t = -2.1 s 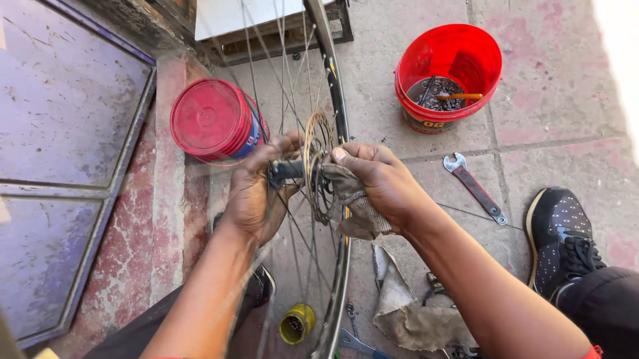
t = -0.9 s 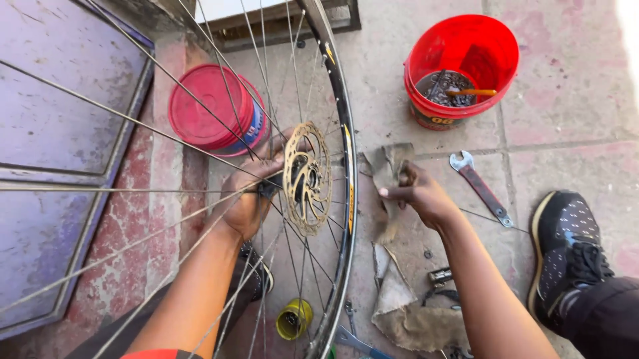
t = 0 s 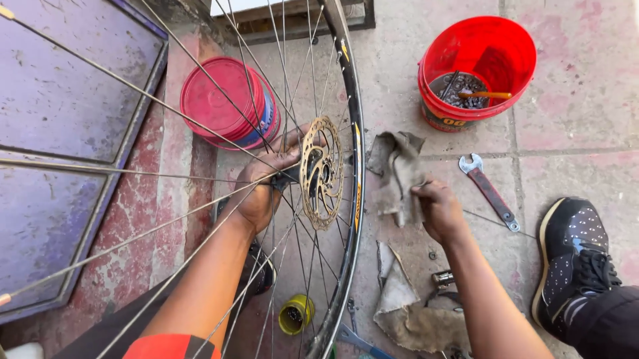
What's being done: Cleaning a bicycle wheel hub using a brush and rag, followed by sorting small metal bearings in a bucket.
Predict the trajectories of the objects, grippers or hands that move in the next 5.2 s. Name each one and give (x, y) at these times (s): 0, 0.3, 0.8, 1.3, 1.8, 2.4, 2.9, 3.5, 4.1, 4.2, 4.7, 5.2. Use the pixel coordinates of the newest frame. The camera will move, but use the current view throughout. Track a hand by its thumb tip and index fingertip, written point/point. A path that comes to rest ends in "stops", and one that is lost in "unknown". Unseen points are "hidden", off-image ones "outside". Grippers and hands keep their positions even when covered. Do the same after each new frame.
bicycle wheel with disc rotor: (293, 177) (292, 176) (293, 176) (294, 179) (292, 177) (289, 162) (300, 163) (299, 166) (290, 173) (286, 174) (309, 175) (293, 171)
small beige rag: (397, 172) (404, 175) (406, 175) (360, 165) (349, 171) (355, 178) (365, 168) (387, 160) (359, 163) (358, 157) (374, 140) (322, 121)
left hand: (293, 155)/(308, 126) (295, 156)/(309, 126) (297, 155)/(311, 127) (297, 158)/(310, 129) (291, 158)/(308, 129) (235, 116)/(286, 106) (271, 123)/(281, 100) (284, 138)/(300, 119) (280, 169)/(281, 145) (273, 168)/(280, 147) (299, 172)/(308, 155) (295, 178)/(301, 164)
right hand: (417, 190)/(410, 181) (431, 173)/(417, 154) (410, 185)/(406, 168) (344, 197)/(350, 195) (346, 197)/(354, 194) (350, 170)/(375, 207) (365, 158)/(376, 178) (380, 169)/(375, 167) (336, 194)/(339, 207) (334, 178)/(323, 173) (362, 152)/(347, 151) (299, 181)/(305, 186)

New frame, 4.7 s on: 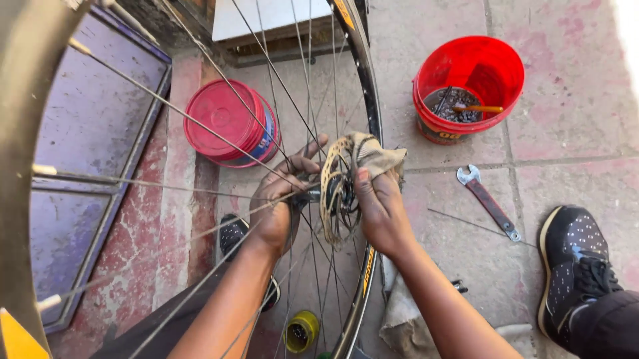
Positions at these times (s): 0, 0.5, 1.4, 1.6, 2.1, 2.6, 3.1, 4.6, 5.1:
bicycle wheel with disc rotor: (313, 192) (296, 187) (302, 196) (303, 196) (309, 198) (313, 178) (383, 139) (434, 157) (397, 142)
small beige rag: (374, 158) (327, 142) (334, 118) (338, 117) (350, 119) (389, 175) (613, 107) hidden hidden
left hand: (303, 189)/(311, 173) (298, 195)/(304, 181) (292, 198)/(294, 191) (292, 201)/(295, 193) (295, 197)/(301, 191) (290, 177)/(293, 174) (341, 149)/(350, 143) (413, 236)/(428, 227) (351, 166)/(357, 160)
right hand: (364, 170)/(348, 168) (305, 199)/(310, 203) (331, 143)/(329, 154) (341, 143)/(330, 150) (359, 151)/(353, 158) (411, 210)/(406, 214) outside/(614, 37) unknown

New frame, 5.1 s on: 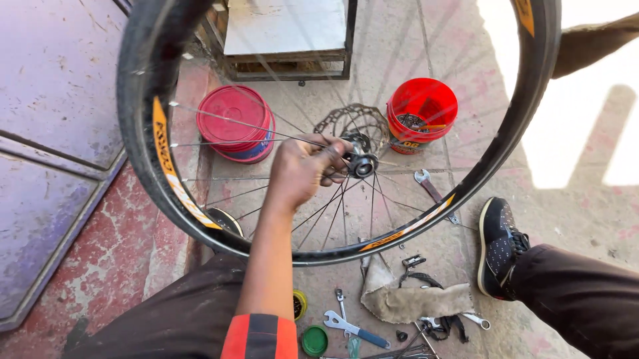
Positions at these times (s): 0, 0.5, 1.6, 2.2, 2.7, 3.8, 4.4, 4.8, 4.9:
bicycle wheel with disc rotor: (357, 155) (350, 124) (295, 123) (291, 61) (292, 61) (292, 76) stops
small beige rag: hidden (504, 132) (376, 178) (382, 271) (379, 291) (380, 298) stops
open red bucket: (421, 114) (421, 114) (421, 114) (421, 114) (421, 114) (398, 138) (356, 188) (358, 193) (358, 193)
yellow toothbrush: (431, 127) (431, 127) (431, 127) (431, 127) (431, 127) (405, 150) (369, 186) (371, 191) (371, 192)
left hand: (340, 147)/(342, 146) (320, 120)/(329, 121) (269, 123)/(277, 121) (277, 66)/(282, 64) (278, 60)/(277, 72) (305, 193)/(300, 189) (298, 195)/(297, 194) (303, 196)/(300, 193) (305, 195)/(302, 191)

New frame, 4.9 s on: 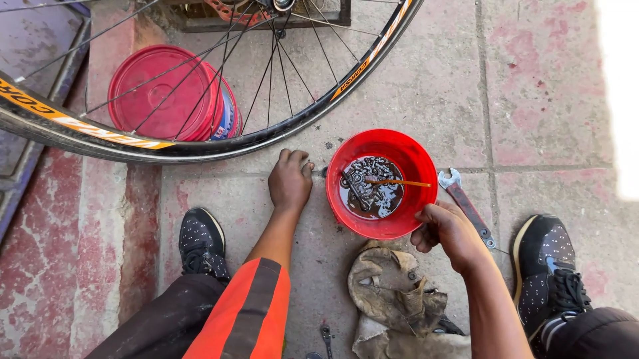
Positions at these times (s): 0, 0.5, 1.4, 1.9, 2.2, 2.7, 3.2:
open red bucket: (381, 183) (383, 183) (349, 264) stops
yellow toothbrush: (400, 182) (401, 181) (373, 270) stops
left hand: (309, 166)/(304, 161) (298, 155)/(299, 160) (349, 235)/(346, 235) (348, 230)/(347, 233) (344, 267)/(344, 269) (346, 279)/(340, 270) (328, 290)/(325, 285)
right hand: (418, 214)/(414, 216) (420, 213)/(414, 216) (413, 259)/(433, 291) (419, 241)/(421, 236) (411, 271)/(415, 267) (375, 261)/(374, 256) (362, 267)/(358, 258)

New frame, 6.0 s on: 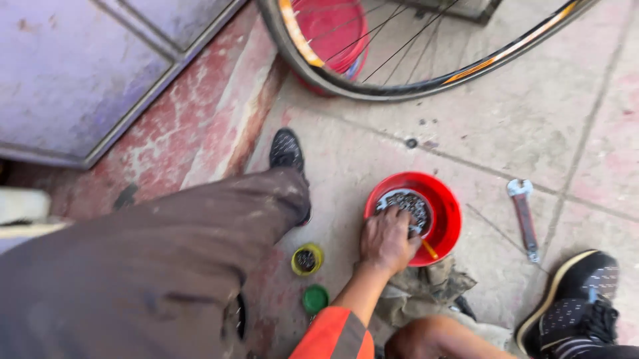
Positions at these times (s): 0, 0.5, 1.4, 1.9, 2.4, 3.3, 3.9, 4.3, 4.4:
yellow toothbrush: (425, 244) hidden hidden hidden (424, 204) (433, 204) (450, 238) (445, 225) (445, 225)
metal hub axle: hidden hidden hidden hidden hidden hidden (420, 209) (431, 218) (432, 216)
left hand: (414, 233)/(409, 221) (405, 239)/(407, 224) (398, 215)/(397, 206) (396, 215)/(397, 203) (402, 211)/(397, 203) (396, 221)/(392, 213) (408, 217)/(405, 215) (403, 227)/(409, 229) (404, 225)/(411, 227)
right hand: (415, 355)/(415, 355) (423, 241)/(425, 242) (417, 213)/(418, 212) (412, 222)/(411, 223) (439, 211)/(442, 210) (449, 222)/(449, 220) (477, 273)/(464, 257) (475, 259)/(463, 245) (477, 260)/(464, 248)

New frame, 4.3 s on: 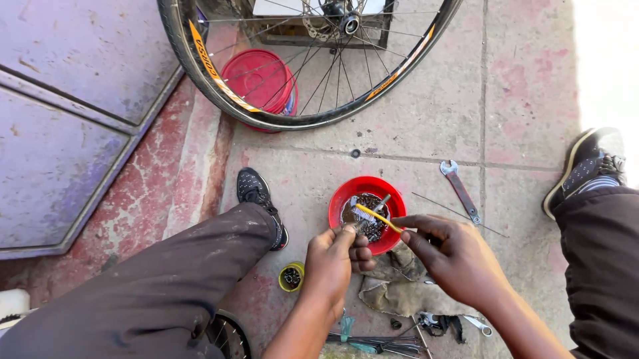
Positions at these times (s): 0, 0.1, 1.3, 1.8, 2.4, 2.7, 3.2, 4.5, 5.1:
metal hub axle: (370, 213) (370, 212) (360, 204) (364, 203) (375, 209) (366, 206) (367, 195) (365, 188) (374, 191)
left hand: (349, 229)/(357, 228) (348, 227)/(357, 227) (342, 218)/(348, 214) (346, 218)/(350, 213) (355, 220)/(359, 216) (345, 218)/(350, 211) (347, 215)/(357, 207) (350, 209)/(368, 199) (358, 212)/(380, 205)
right hand: (408, 238)/(399, 230) (409, 239)/(399, 231) (394, 253)/(385, 239) (391, 247)/(383, 234) (391, 245)/(385, 233) (395, 251)/(389, 239) (412, 250)/(404, 236) (408, 246)/(400, 233) (408, 233)/(404, 230)

